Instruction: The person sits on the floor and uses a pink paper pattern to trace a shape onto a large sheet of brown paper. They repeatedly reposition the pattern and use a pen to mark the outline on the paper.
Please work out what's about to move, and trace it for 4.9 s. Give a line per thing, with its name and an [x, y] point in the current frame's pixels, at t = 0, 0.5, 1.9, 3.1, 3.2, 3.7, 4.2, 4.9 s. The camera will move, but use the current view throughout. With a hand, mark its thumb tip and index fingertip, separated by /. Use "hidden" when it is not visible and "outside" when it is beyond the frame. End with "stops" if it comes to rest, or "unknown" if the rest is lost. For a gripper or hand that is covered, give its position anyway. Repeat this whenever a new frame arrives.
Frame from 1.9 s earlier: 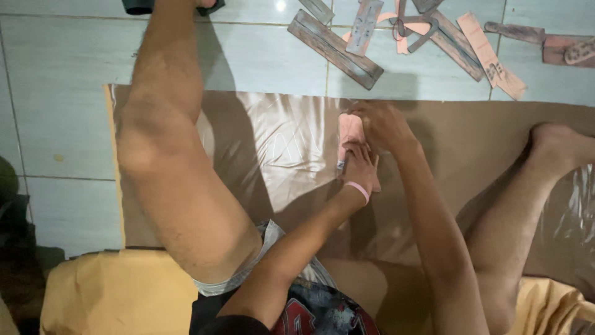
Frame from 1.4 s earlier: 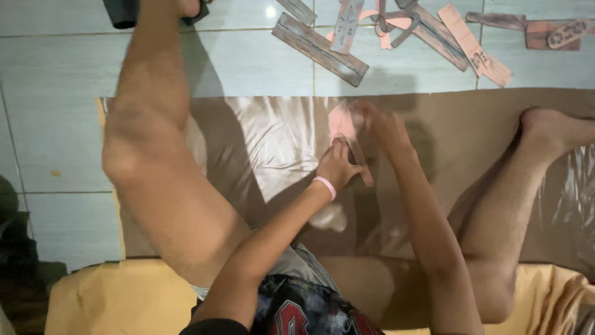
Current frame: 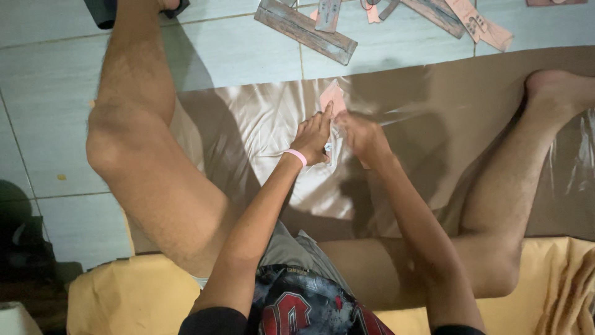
pink V-shaped paper pattern: [334, 105] [334, 109] [323, 100] [393, 131] [392, 132] [384, 142] [378, 141] [376, 142]
thin pen: [353, 168] [371, 171] hidden hidden hidden hidden hidden hidden
left hand: [328, 163]/[329, 103] [329, 147]/[354, 140] [326, 141]/[348, 103] [402, 158]/[392, 125] [400, 159]/[389, 129] [348, 142]/[334, 127] [370, 158]/[350, 110] [368, 160]/[348, 113]
right hand: [347, 129]/[339, 122] [375, 178]/[374, 172] [446, 173]/[440, 156] [473, 225]/[470, 225] [470, 235]/[465, 237] [398, 158]/[404, 121] [390, 155]/[394, 120] [387, 157]/[389, 122]

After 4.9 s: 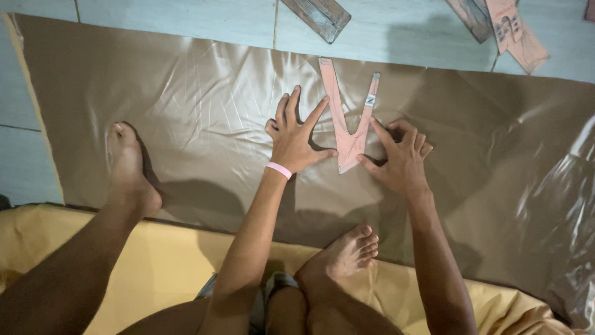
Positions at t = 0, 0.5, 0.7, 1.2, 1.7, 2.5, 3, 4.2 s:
pink V-shaped paper pattern: [351, 141] [352, 143] [353, 143] [353, 141] [352, 121] [346, 105] [359, 144] [354, 145]
thin pen: hidden hidden hidden hidden hidden hidden [341, 57] [390, 75]
left hand: [337, 160]/[327, 101] [338, 162]/[329, 103] [339, 163]/[329, 104] [334, 166]/[328, 117] [120, 124]/[145, 128] [365, 117]/[360, 80] [359, 126]/[350, 97] [339, 126]/[371, 92]
right hand: [359, 161]/[372, 123] [360, 163]/[375, 125] [361, 163]/[375, 125] [361, 163]/[376, 126] [362, 160]/[356, 154] [353, 70]/[341, 71] [359, 60]/[350, 59] [405, 81]/[396, 82]

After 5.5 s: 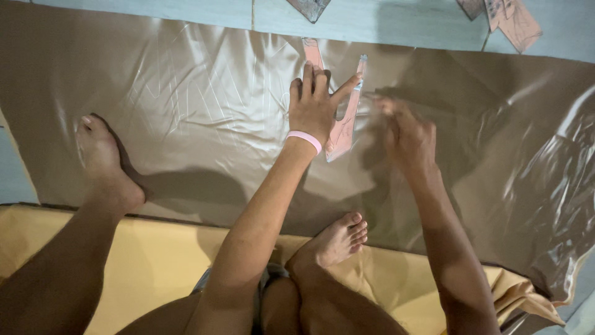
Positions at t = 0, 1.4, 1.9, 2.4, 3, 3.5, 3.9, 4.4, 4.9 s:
pink V-shaped paper pattern: [342, 130] [387, 100] [380, 97] stops
thin pen: [375, 98] hidden hidden hidden hidden hidden hidden hidden [411, 46]
left hand: [327, 144]/[359, 75] [354, 155]/[360, 98] [351, 166]/[363, 99] [352, 165]/[363, 98] [354, 166]/[365, 97] [364, 144]/[386, 107] [373, 146]/[385, 111] [355, 155]/[404, 116] [386, 148]/[402, 131]
right hand: [388, 117]/[383, 109] [390, 155]/[404, 119] [385, 150]/[399, 115] [383, 149]/[398, 114] [384, 147]/[400, 112] [420, 125]/[434, 99] [377, 160]/[363, 156] [399, 79]/[384, 74] [429, 57]/[423, 54]

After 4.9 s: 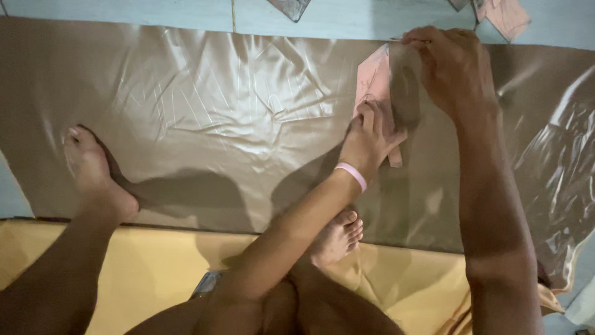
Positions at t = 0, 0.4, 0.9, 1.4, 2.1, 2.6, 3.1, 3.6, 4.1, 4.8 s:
pink V-shaped paper pattern: [374, 89] [373, 89] [371, 87] [374, 88] [368, 89] [367, 86] [370, 84] [356, 102] [393, 137] [411, 135]
thin pen: [400, 39] [377, 97] [354, 158] [371, 163] [396, 171] [395, 169] [362, 139] [403, 150] hidden hidden
left hand: [380, 144]/[396, 126] [370, 144]/[384, 141] [343, 139]/[383, 98] [344, 144]/[371, 76] [342, 142]/[381, 127] [339, 145]/[379, 126] [340, 145]/[374, 87] [340, 127]/[359, 89] [397, 132]/[373, 98] [397, 150]/[392, 92]
right hand: [419, 50]/[413, 47] [424, 176]/[405, 160] [370, 176]/[362, 169] [376, 139]/[371, 124] [405, 190]/[399, 177] [407, 185]/[405, 175] [379, 154]/[372, 147] [423, 159]/[416, 154] [452, 161]/[464, 153] [409, 161]/[433, 120]

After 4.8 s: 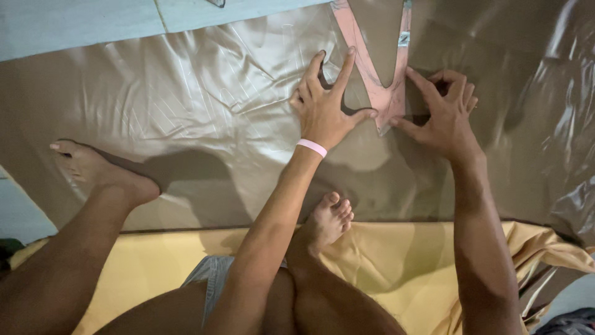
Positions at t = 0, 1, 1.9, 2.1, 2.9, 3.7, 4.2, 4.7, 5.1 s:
pink V-shaped paper pattern: [387, 97] [390, 98] [393, 95] [387, 95] [386, 91] [403, 92] [402, 99] stops
thin pen: hidden hidden hidden hidden hidden hidden [347, 2] [364, 1] [387, 1]
left hand: [375, 116]/[352, 54] [376, 118]/[355, 58] [387, 118]/[394, 89] [229, 128]/[199, 114] [404, 123]/[400, 78] [403, 83]/[378, 46] [383, 116]/[379, 40] [391, 124]/[374, 48] [390, 124]/[373, 47]
right hand: [391, 126]/[411, 74] [395, 131]/[413, 78] [444, 91]/[455, 67] [424, 117]/[408, 104] [391, 91]/[385, 84] [377, 2]/[369, 6] [387, 6]/[368, 14] [400, 17]/[385, 12] [431, 84]/[418, 80]

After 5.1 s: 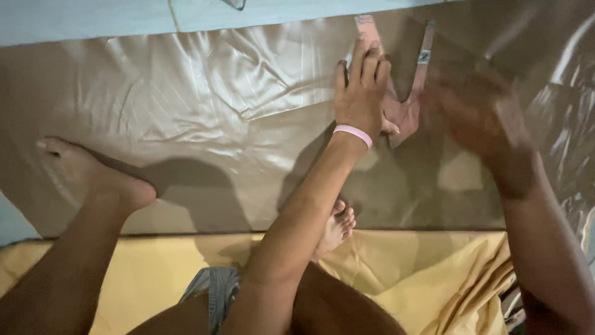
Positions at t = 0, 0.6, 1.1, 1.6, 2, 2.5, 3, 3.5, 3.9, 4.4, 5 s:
pink V-shaped paper pattern: [404, 112] [406, 112] [410, 114] [408, 115] [409, 114] [409, 114] [410, 115] [219, 131] [214, 153] [478, 61] [478, 61]
thin pen: [407, 16] [443, 20] [421, 96] [407, 147] [433, 73] [433, 56] [448, 55] hidden hidden hidden hidden
left hand: [395, 133]/[384, 57] [388, 131]/[414, 48] [389, 130]/[417, 43] [385, 127]/[415, 41] [388, 128]/[417, 38] [389, 129]/[416, 38] [391, 130]/[424, 55] [260, 121]/[225, 114] [232, 131]/[218, 120] [391, 111]/[377, 70] [430, 135]/[424, 88]
right hand: [443, 100]/[432, 95] [476, 22]/[460, 30] [437, 149]/[425, 135] [429, 158]/[419, 150] [454, 93]/[442, 79] [461, 64]/[448, 55] [478, 69]/[469, 59] [409, 203]/[416, 199] [392, 186]/[399, 187] [389, 202]/[398, 197] [446, 204]/[455, 202]

